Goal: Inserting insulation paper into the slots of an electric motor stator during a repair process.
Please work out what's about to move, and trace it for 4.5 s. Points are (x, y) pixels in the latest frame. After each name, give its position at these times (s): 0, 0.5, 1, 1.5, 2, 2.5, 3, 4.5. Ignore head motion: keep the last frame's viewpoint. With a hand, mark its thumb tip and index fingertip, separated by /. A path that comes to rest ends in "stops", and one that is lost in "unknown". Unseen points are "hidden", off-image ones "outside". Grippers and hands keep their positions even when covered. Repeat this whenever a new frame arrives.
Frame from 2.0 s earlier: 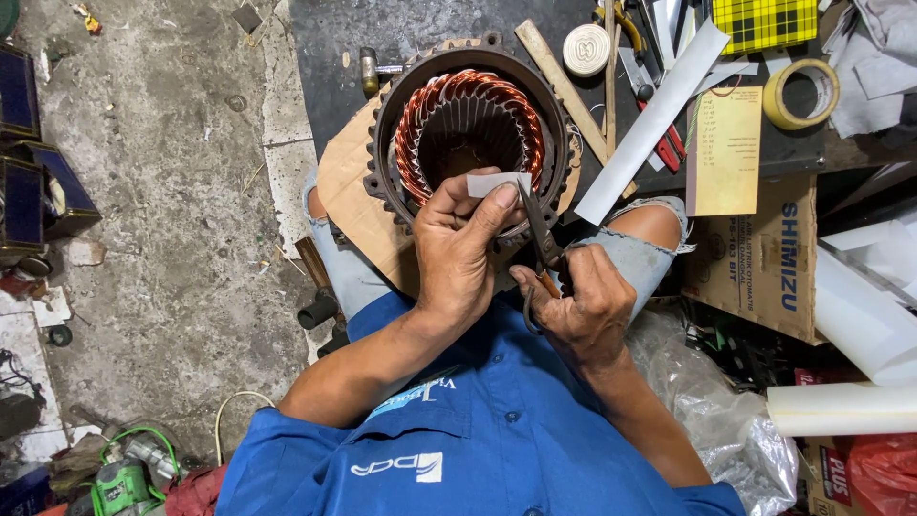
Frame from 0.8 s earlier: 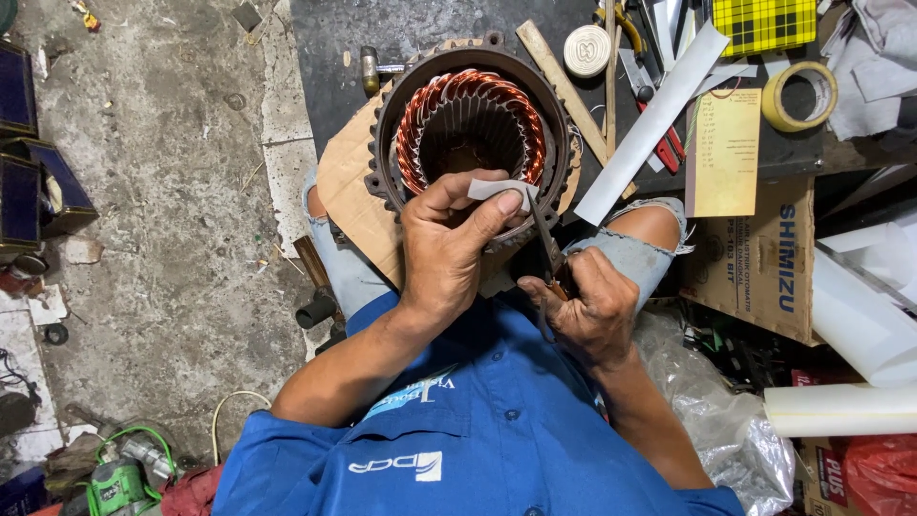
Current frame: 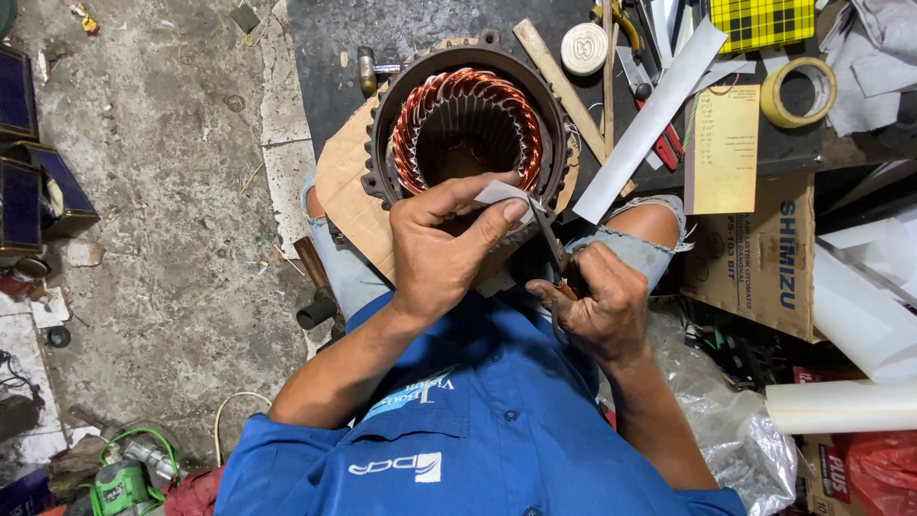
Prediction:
metal scissors with orange handle: (562, 261) (565, 262) (570, 262) (572, 263) (573, 264) (575, 265) (575, 267) (492, 232)
small piece of white insulation paper: (504, 196) (513, 202) (522, 202) (529, 212) (530, 223) (527, 238) (514, 251) (391, 208)
left hand: (520, 206)/(506, 171) (526, 217)/(524, 179) (518, 209)/(521, 191) (525, 212)/(530, 204) (526, 223)/(533, 216) (518, 233)/(531, 228) (506, 235)/(528, 234) (386, 206)/(392, 195)
right hand: (527, 275)/(568, 281) (534, 281)/(575, 284) (539, 282)/(582, 290) (541, 285)/(583, 293) (542, 288)/(585, 294) (548, 291)/(594, 288) (552, 294)/(594, 284) (462, 281)/(497, 272)

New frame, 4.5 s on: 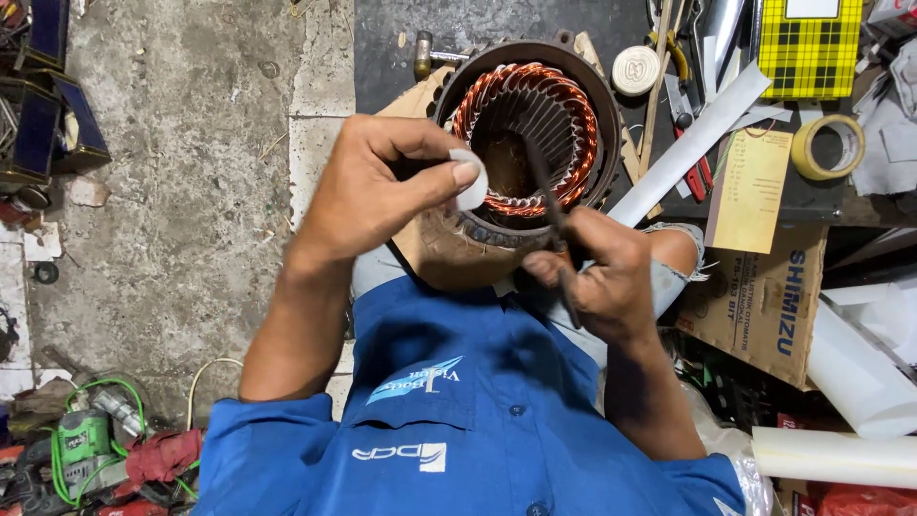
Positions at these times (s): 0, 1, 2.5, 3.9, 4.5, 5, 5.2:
metal scissors with orange handle: (556, 222) (532, 154) (551, 207) (540, 216) stops
small piece of white insulation paper: (471, 179) (491, 163) (480, 141) (484, 136) stops
left hand: (467, 176)/(474, 166) (474, 171)/(480, 156) (488, 146)/(471, 134) (501, 147)/(480, 140) (501, 148)/(479, 139) (509, 153)/(487, 140) (509, 151)/(486, 138)
right hand: (520, 265)/(550, 263) (500, 184)/(513, 168) (512, 224)/(542, 227) (503, 233)/(549, 245) (505, 238)/(550, 254) stops

